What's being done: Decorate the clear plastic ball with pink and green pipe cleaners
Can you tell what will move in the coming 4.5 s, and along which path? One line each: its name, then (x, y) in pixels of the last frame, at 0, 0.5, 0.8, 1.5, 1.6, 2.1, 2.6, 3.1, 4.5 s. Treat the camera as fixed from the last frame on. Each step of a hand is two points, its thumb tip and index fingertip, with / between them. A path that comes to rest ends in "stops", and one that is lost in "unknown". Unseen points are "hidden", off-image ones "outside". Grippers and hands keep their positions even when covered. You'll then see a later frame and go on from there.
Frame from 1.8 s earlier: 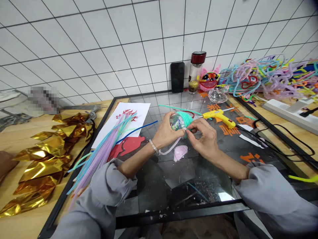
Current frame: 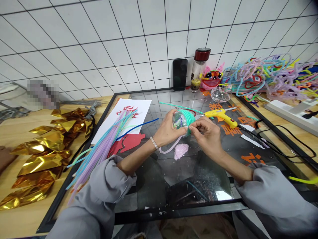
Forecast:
right hand: (190, 126)/(191, 131) (190, 126)/(191, 132) (191, 126)/(191, 132) (190, 130)/(190, 132) (190, 129)/(190, 133) (190, 129)/(190, 133) (189, 128)/(190, 131) (188, 128)/(190, 132) (189, 126)/(197, 126)

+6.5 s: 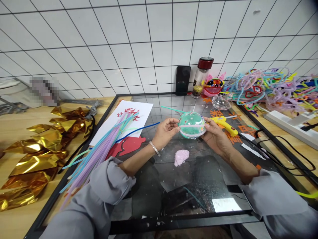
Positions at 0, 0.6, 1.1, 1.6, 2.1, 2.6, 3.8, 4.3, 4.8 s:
clear plastic ball wrapped with green and pink pipe cleaners: (192, 125) (193, 126) (191, 128) (186, 130) stops
left hand: (181, 130)/(178, 123) (184, 133)/(180, 124) (183, 139)/(183, 114) (176, 142)/(184, 118) (174, 141)/(181, 119) (175, 142)/(183, 118) stops
right hand: (204, 125)/(203, 120) (206, 126)/(203, 120) (204, 128)/(201, 120) (203, 126)/(194, 122) (199, 133)/(192, 120) (197, 135)/(193, 121) (197, 137)/(191, 120) (199, 133)/(192, 120) (199, 129)/(192, 123)

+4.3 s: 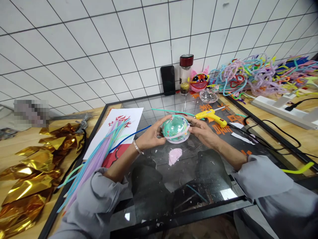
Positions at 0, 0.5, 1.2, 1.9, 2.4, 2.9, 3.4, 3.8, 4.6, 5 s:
left hand: (169, 141)/(172, 117) (168, 141)/(171, 115) (166, 130)/(170, 118) (165, 129)/(168, 119) (170, 129)/(170, 120) (173, 137)/(173, 119) (174, 137)/(173, 119) (173, 137)/(173, 119) (170, 135)/(172, 121) (164, 135)/(168, 120)
right hand: (187, 129)/(180, 118) (188, 126)/(181, 121) (186, 122)/(184, 130) (183, 135)/(176, 121) (178, 137)/(173, 125) (178, 135)/(175, 129) (176, 135)/(173, 128) (176, 133)/(173, 130) (174, 135)/(170, 132) (177, 141)/(173, 119)

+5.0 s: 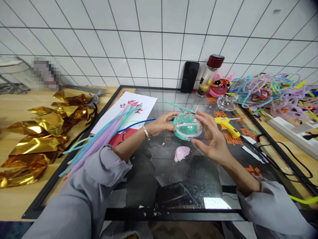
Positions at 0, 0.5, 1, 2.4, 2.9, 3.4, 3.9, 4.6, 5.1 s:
left hand: (177, 130)/(183, 117) (175, 129)/(179, 117) (177, 129)/(177, 116) (179, 130)/(183, 115) (181, 129)/(185, 115) (180, 129)/(181, 116) (179, 130)/(177, 119) (180, 137)/(184, 114) (180, 137)/(187, 115)
right hand: (191, 139)/(194, 117) (191, 139)/(194, 116) (194, 137)/(195, 115) (192, 138)/(198, 114) (192, 138)/(201, 112) (191, 141)/(200, 112) (192, 141)/(199, 113) (191, 142)/(199, 111) (191, 140)/(198, 114)

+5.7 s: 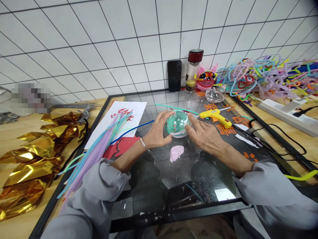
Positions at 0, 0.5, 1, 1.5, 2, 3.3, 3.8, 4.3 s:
left hand: (170, 135)/(176, 114) (171, 135)/(178, 113) (172, 134)/(178, 111) (170, 132)/(172, 110) (170, 130)/(169, 110) (169, 129)/(170, 111) (169, 129)/(168, 110) (169, 128)/(168, 108)
right hand: (190, 130)/(183, 129) (189, 130)/(186, 128) (189, 130)/(186, 124) (190, 128)/(191, 115) (187, 130)/(192, 117) (187, 129)/(190, 120) (187, 129)/(189, 119) (187, 129)/(189, 122)

